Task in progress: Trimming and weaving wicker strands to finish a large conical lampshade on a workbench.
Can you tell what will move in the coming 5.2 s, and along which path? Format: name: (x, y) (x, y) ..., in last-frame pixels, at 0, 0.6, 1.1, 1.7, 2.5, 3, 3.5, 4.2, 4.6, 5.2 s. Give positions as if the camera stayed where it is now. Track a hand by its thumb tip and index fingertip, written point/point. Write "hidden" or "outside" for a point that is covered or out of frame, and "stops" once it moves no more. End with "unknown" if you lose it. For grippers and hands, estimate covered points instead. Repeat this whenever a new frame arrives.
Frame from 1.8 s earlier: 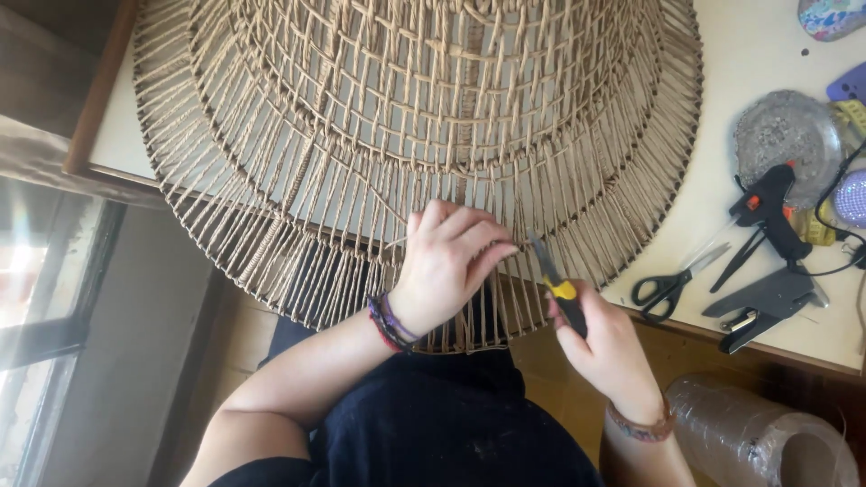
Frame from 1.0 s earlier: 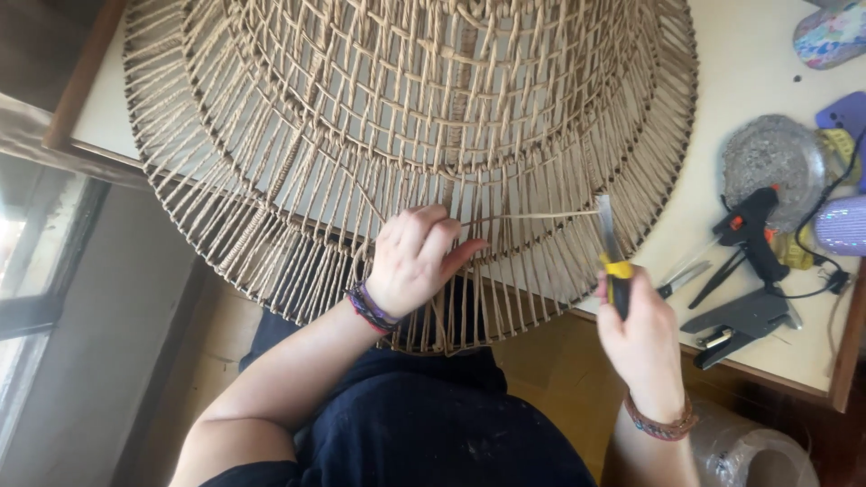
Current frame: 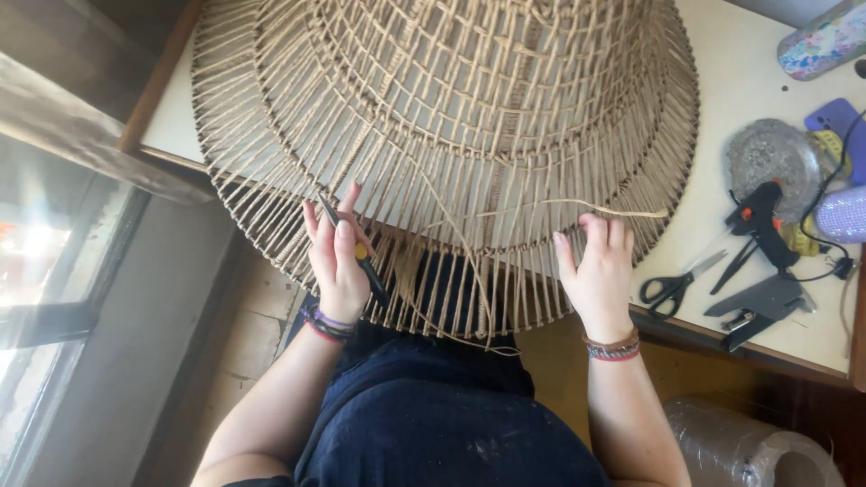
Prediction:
yellow and black needle-nose pliers: (357, 252) (288, 169) (352, 206) (458, 287) (304, 222) (315, 223) (331, 220) (331, 218) (324, 214) (334, 217)
long loose wicker strand: (548, 202) (548, 202) (533, 206) (550, 212) (486, 207) (510, 213) (470, 207) (527, 210) (522, 214) (448, 202)
left hand: (338, 222)/(368, 207) (279, 130)/(311, 166) (363, 196)/(367, 208) (477, 293)/(469, 282) (325, 223)/(320, 223) (347, 213)/(341, 227) (361, 226)/(351, 235) (359, 221)/(342, 237) (354, 227)/(341, 241) (361, 228)/(350, 242)
right hand: (558, 237)/(582, 221) (499, 261)/(519, 244) (582, 209)/(581, 215) (510, 267)/(504, 267) (561, 250)/(554, 264) (605, 227)/(615, 235) (528, 210)/(539, 222) (654, 242)/(642, 253) (654, 239)/(638, 249) (477, 223)/(483, 228)

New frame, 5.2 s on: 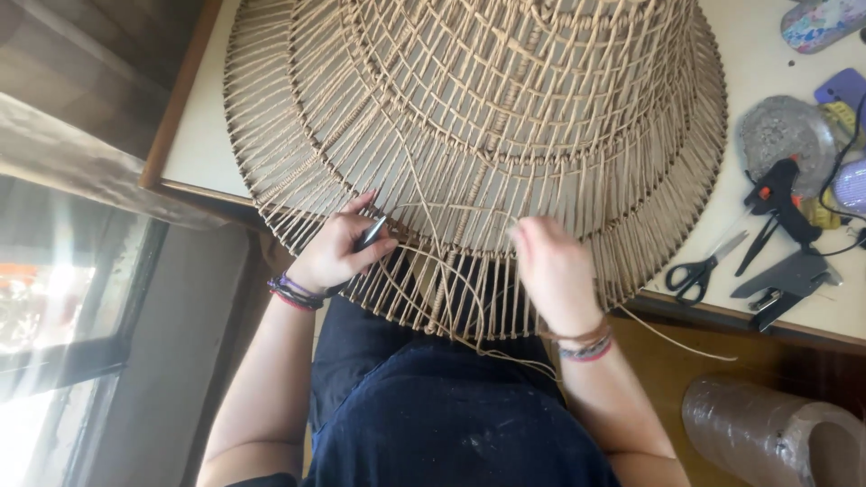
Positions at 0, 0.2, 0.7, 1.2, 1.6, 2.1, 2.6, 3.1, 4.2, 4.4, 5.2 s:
yellow and black needle-nose pliers: (368, 235) (363, 233) (364, 233) (363, 233) (362, 233) (356, 228) (355, 232) (490, 238) (453, 276) (449, 270) (447, 265)
long loose wicker strand: (474, 208) (557, 215) (514, 211) (478, 208) (476, 208) (547, 207) (533, 212) (518, 211) (505, 209) (482, 208) (487, 209)
left hand: (396, 244)/(385, 258) (392, 239)/(374, 258) (393, 243)/(384, 255) (393, 242)/(383, 256) (392, 242)/(380, 257) (385, 240)/(374, 258) (385, 238)/(376, 252) (498, 235)/(490, 222) (461, 270)/(453, 262) (459, 262)/(449, 259) (456, 265)/(444, 260)
right hand: (508, 228)/(514, 232) (708, 229)/(689, 236) (593, 207)/(609, 212) (519, 213)/(524, 228) (521, 215)/(523, 225) (665, 207)/(663, 217) (634, 215)/(626, 231) (519, 215)/(530, 228) (552, 220)/(561, 228) (527, 220)/(532, 222) (532, 220)/(536, 226)

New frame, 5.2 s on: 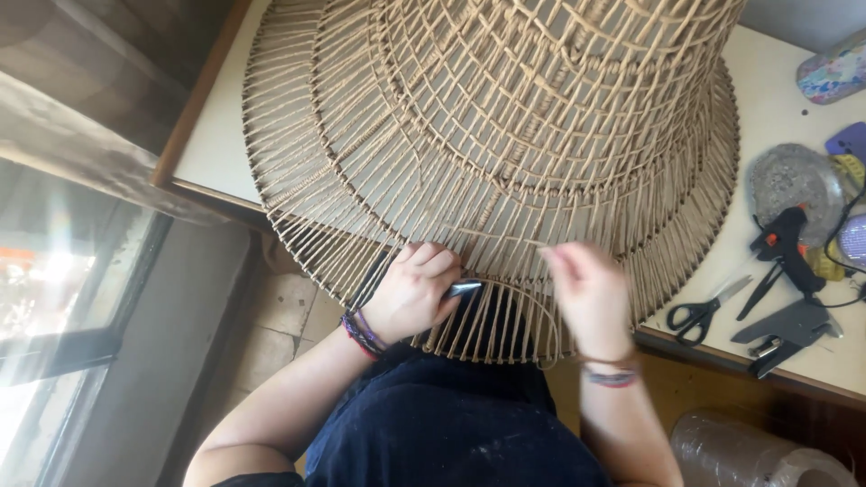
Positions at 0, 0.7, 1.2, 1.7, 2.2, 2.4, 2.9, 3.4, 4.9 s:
yellow and black needle-nose pliers: (456, 289) (388, 257) (425, 265) (435, 262) (448, 263) (394, 254) (365, 236) (387, 272) (512, 287)
long loose wicker strand: (501, 237) (508, 228) (505, 233) (510, 230) (540, 227) (544, 228) (517, 223) (489, 201) (483, 211)
large conical wicker lampshade: (495, 138) (495, 138) (495, 138) (495, 138) (495, 138) (495, 138) (497, 135) (487, 118) (479, 113)
left hand: (466, 291)/(454, 283) (409, 252)/(404, 271) (406, 207)/(431, 217) (416, 207)/(437, 224) (472, 254)/(472, 279) (413, 229)/(432, 231) (371, 180)/(379, 165) (383, 208)/(403, 224) (438, 243)/(440, 245)
right hand: (545, 251)/(548, 257) (554, 239)/(586, 268) (562, 238)/(601, 271) (583, 234)/(608, 270) (587, 227)/(606, 241) (603, 241)/(629, 236) (559, 256)/(584, 251) (519, 264)/(550, 234) (521, 325)/(502, 309)

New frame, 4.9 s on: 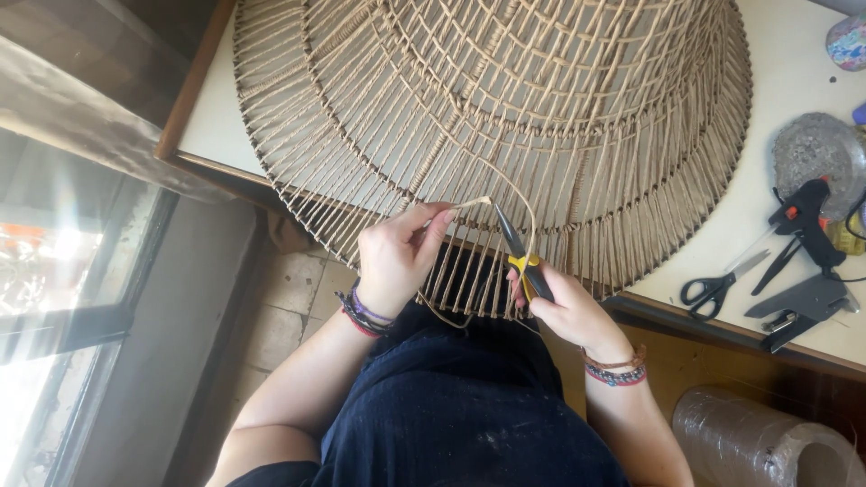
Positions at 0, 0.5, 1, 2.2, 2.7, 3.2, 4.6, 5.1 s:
yellow and black needle-nose pliers: (522, 262) (652, 283) (708, 249) (701, 254) (701, 254) (701, 254) (701, 254) (707, 303)
black-handled scissors: (723, 283) (723, 283) (723, 283) (735, 295) (706, 387) (810, 457) (743, 290) (735, 286)
long loose wicker strand: (494, 183) (607, 241) (693, 258) (714, 286) (744, 319) (801, 430) (596, 291) (481, 225)
left hand: (448, 215)/(451, 217) (585, 244)/(611, 233) (673, 267)/(691, 274) (685, 287)/(693, 284) (726, 317)/(716, 293) (792, 415)/(800, 404) (585, 297)/(602, 309) (467, 241)/(469, 231)
right hand: (532, 300)/(513, 284) (637, 316)/(635, 297) (689, 257)/(713, 261) (718, 324)/(741, 317) (672, 419)/(689, 382) (733, 442)/(743, 438) (672, 287)/(693, 286) (673, 306)/(722, 327)

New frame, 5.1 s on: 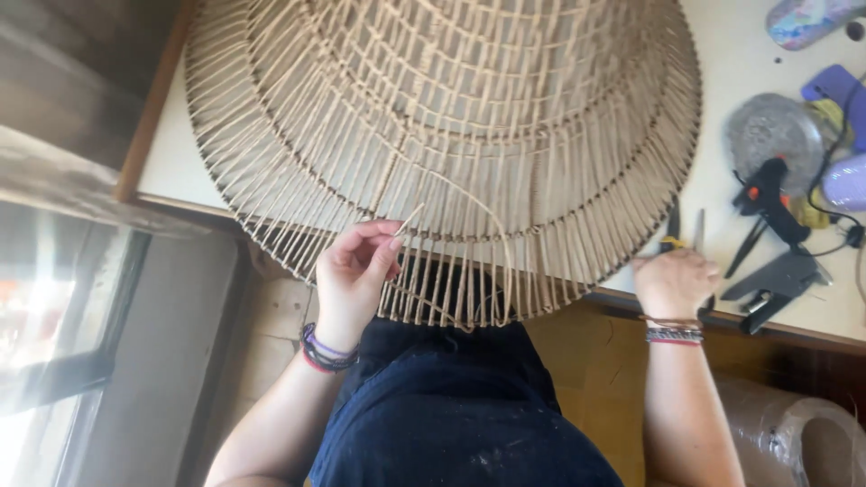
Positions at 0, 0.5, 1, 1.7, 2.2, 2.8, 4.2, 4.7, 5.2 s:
yellow and black needle-nose pliers: (671, 242) (525, 255) (453, 252) (499, 268) (474, 243) (517, 265) (539, 245) (509, 276) (450, 270)
long loose wicker strand: (409, 221) (408, 234) (397, 198) (442, 219) (432, 198) (455, 211) (450, 205) (441, 242) (401, 219)
large conical wicker lampshade: (444, 97) (444, 97) (444, 97) (444, 97) (444, 97) (444, 97) (409, 89) (412, 106) (412, 106)
left hand: (398, 240)/(398, 229) (377, 218)/(373, 218) (380, 201)/(380, 204) (435, 213)/(427, 218) (423, 202)/(414, 202) (455, 208)/(449, 219) (378, 219)/(313, 145) (431, 262)/(442, 233) (397, 218)/(386, 227)
right hand: (637, 253)/(689, 263) (527, 284)/(521, 268) (468, 292)/(437, 277) (508, 306)/(491, 283) (493, 279)/(468, 271) (534, 300)/(505, 279) (533, 272)/(538, 252) (510, 300)/(505, 289) (466, 312)/(434, 297)

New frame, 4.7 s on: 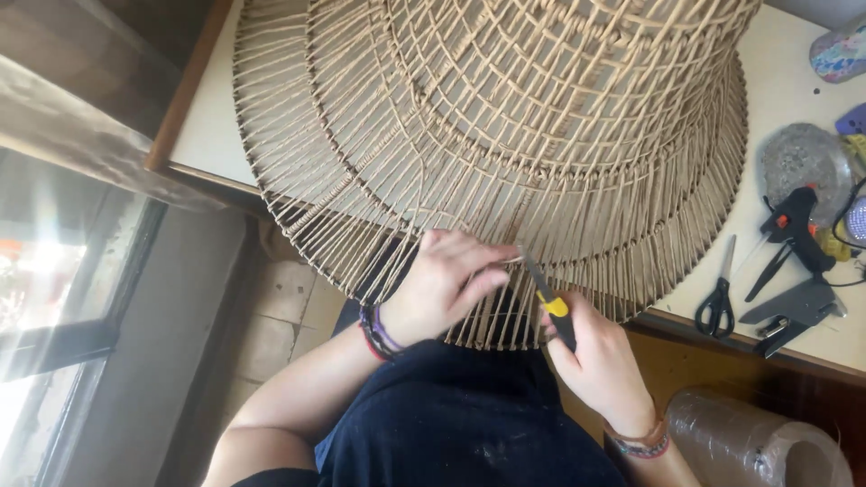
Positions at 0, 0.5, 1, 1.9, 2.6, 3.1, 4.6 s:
yellow and black needle-nose pliers: (553, 306) (498, 288) (494, 284) (526, 292) (527, 275) (595, 317) (576, 285)
long loose wicker strand: (505, 261) (469, 231) (470, 227) (470, 226) (494, 237) (559, 267) (539, 230)
left hand: (505, 279)/(516, 253) (465, 229)/(453, 236) (468, 224)/(457, 225) (477, 234)/(469, 240) (489, 242)/(478, 240) (558, 286)/(557, 266) (543, 248)/(532, 255)
right hand: (553, 329)/(550, 318) (511, 332)/(479, 312) (510, 333)/(475, 306) (545, 335)/(510, 307) (544, 312)/(516, 302) (599, 351)/(577, 334) (595, 326)/(559, 301)

